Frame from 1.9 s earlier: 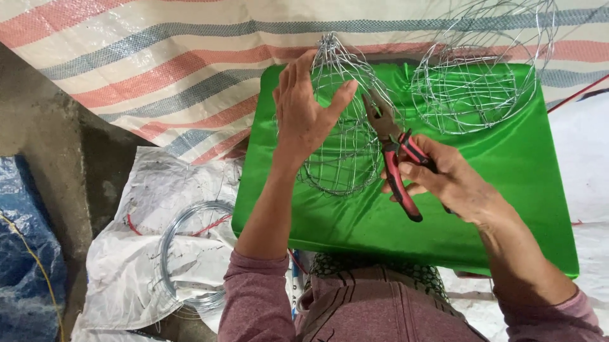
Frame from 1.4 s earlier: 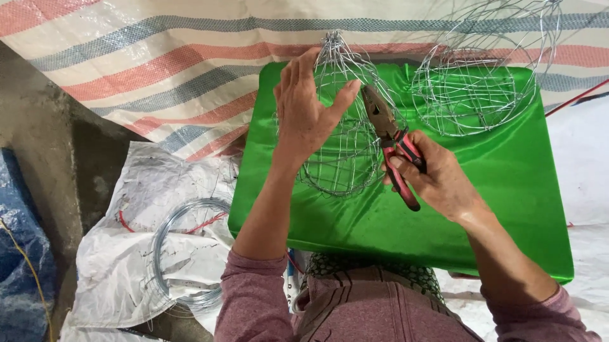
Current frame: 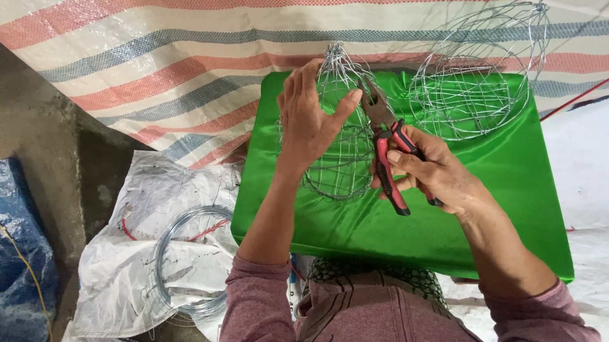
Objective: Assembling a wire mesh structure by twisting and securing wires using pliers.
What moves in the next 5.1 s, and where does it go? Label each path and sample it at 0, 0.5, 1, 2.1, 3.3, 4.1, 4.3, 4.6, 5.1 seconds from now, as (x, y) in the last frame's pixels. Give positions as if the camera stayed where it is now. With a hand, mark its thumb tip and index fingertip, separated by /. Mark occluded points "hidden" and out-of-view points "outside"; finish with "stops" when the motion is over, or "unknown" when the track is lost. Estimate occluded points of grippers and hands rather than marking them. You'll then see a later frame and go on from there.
red and black pliers: (388, 132) (396, 125) (402, 118) (425, 142) (402, 127) (418, 134) (420, 131) (419, 137) (444, 151)
teardrop-shaped wire mesh cage: (335, 123) (338, 121) (342, 121) (354, 125) (349, 125) (352, 121) (353, 120) (351, 122) (345, 123)
left hand: (355, 96)/(323, 63) (357, 95)/(326, 63) (357, 94)/(325, 63) (357, 97)/(329, 56) (354, 98)/(322, 59) (354, 95)/(323, 57) (352, 95)/(321, 56) (355, 99)/(313, 64) (328, 78)/(279, 45)
right hand: (388, 156)/(385, 152) (401, 149)/(399, 149) (409, 144)/(411, 149) (427, 168)/(419, 162) (409, 150)/(408, 153) (423, 159)/(418, 154) (425, 157)/(422, 153) (423, 163)/(421, 158) (445, 176)/(443, 168)

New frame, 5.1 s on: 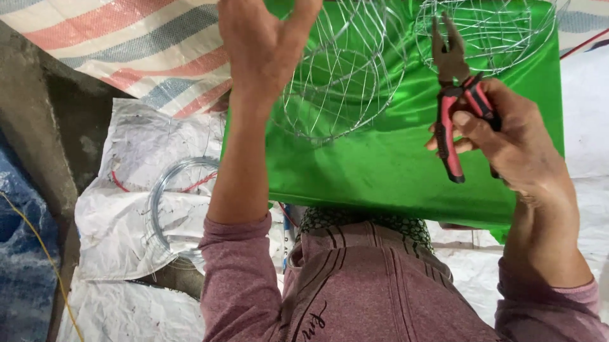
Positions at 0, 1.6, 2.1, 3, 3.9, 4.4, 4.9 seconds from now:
red and black pliers: (457, 87) (394, 120) (398, 110) (401, 110) (405, 115) (390, 114) (444, 131)
teardrop-shaped wire mesh cage: (341, 52) hidden (335, 47) (336, 48) (340, 50) (341, 52) (335, 38)
right hand: (454, 118)/(453, 108) (407, 145)/(394, 141) (412, 133)/(405, 134) (420, 132)/(405, 136) (417, 143)/(399, 136) (403, 141)/(389, 134) (456, 161)/(439, 151)

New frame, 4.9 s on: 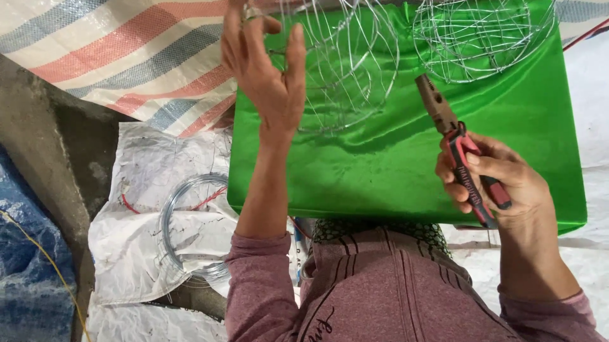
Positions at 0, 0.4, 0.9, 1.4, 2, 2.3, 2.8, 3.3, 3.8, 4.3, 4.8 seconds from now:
red and black pliers: (452, 134) (450, 139) (438, 152) (433, 143) (421, 142) (412, 141) (424, 144) (417, 139) (414, 132) stops
teardrop-shaped wire mesh cage: (333, 49) (341, 47) (351, 66) (348, 68) (348, 68) (349, 67) (347, 69) (342, 71) stops
left hand: (292, 27)/(279, 30) (287, 1)/outside (330, 30)/(328, 15) (328, 137)/(324, 133) (351, 155)/(346, 138) (359, 149)/(343, 131) (365, 144)/(364, 141) (360, 146)/(364, 147) (362, 145)/(364, 147) (361, 142)/(364, 148) (361, 140)/(365, 148)
right hand: (468, 163)/(448, 155) (454, 169)/(447, 158) (450, 181)/(439, 175) (449, 169)/(432, 166) (445, 163)/(422, 165) (437, 160)/(419, 165) (440, 175)/(434, 173) (430, 160)/(436, 147) (429, 145)/(420, 121) (423, 142)/(421, 134) (419, 141)/(423, 131)

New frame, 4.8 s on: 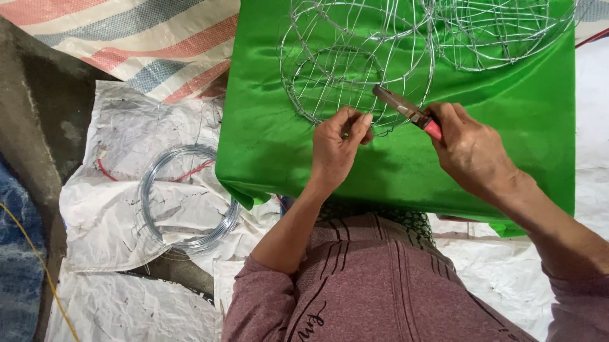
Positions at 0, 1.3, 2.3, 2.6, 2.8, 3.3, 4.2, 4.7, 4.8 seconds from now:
red and black pliers: (419, 118) (413, 134) (410, 131) (414, 151) (442, 134) (435, 119) (423, 107) (483, 53) (478, 34)
left hand: (369, 120)/(370, 129) (365, 135)/(369, 127) (364, 128)/(361, 134) (363, 135)/(360, 116) (352, 138)/(342, 120) (394, 138)/(388, 105) (360, 130)/(366, 129) (348, 124)/(336, 105) (338, 98)/(308, 67)
right hand: (428, 127)/(432, 116) (420, 140)/(428, 132) (417, 136)/(428, 121) (424, 170)/(418, 153) (450, 155)/(446, 147) (443, 137)/(443, 131) (441, 126)/(434, 112) (465, 76)/(457, 84) (461, 54)/(453, 62)

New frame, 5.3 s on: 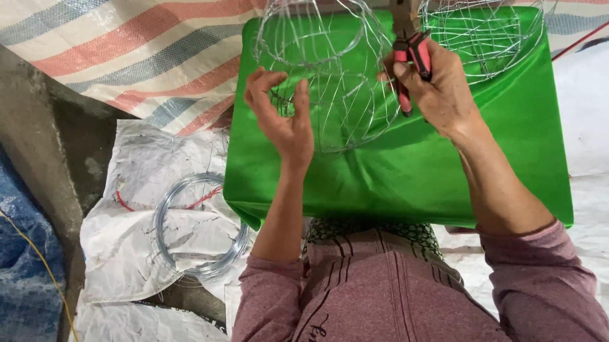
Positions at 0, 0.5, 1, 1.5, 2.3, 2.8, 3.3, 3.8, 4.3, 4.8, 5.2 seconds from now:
red and black pliers: (406, 43) (480, 49) (446, 132) (382, 178) (477, 162) (453, 152) (437, 156) (442, 134) (439, 136) (419, 134) (414, 140)
teardrop-shaped wire mesh cage: (328, 62) (346, 60) (321, 60) (338, 75) (375, 74) (371, 77) (380, 79) (378, 76) stops
left hand: (300, 81)/(283, 77) (312, 93)/(296, 85) (268, 86)/(256, 80) (269, 97)/(260, 85) (321, 64)/(298, 25) (378, 121)/(337, 69) (375, 120)/(340, 72) (366, 116)/(337, 72) stops
right hand: (397, 67)/(392, 69) (454, 65)/(448, 60) (439, 150)/(431, 145) (380, 188)/(371, 189) (463, 180)/(474, 171) (451, 183)/(448, 168) (438, 190)/(438, 178) (443, 168)/(451, 148) (443, 173)/(452, 148) (420, 167)/(428, 151) (411, 178)/(416, 164)

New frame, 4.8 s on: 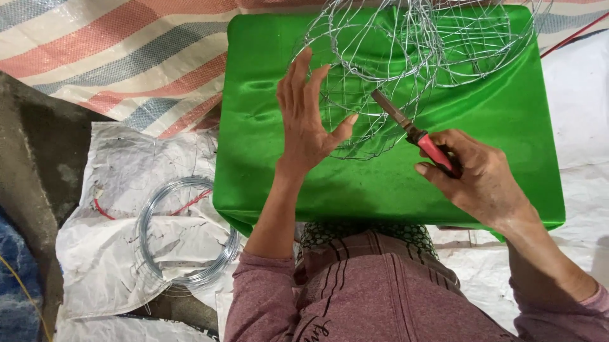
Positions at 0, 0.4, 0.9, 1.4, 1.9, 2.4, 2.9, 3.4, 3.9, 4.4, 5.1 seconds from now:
red and black pliers: (416, 135) (411, 141) (399, 151) (397, 148) (399, 147) (402, 166) (382, 173) (382, 170) (378, 168) (374, 165) (369, 166)
left hand: (356, 115)/(327, 68) (358, 113)/(327, 70) (359, 115)/(328, 71) (358, 117)/(327, 71) (359, 118)/(329, 72) (357, 131)/(317, 78) (347, 137)/(310, 87) (346, 137)/(311, 88) (343, 139)/(308, 92) (332, 139)/(323, 142) (326, 138)/(318, 150)
right hand: (418, 169)/(425, 152) (409, 180)/(413, 166) (423, 175)/(396, 172) (419, 175)/(393, 166) (410, 176)/(396, 164) (424, 197)/(402, 191) (406, 201)/(385, 195) (406, 195)/(390, 188) (397, 191)/(384, 189) (398, 186)/(384, 191) (383, 187)/(372, 190)

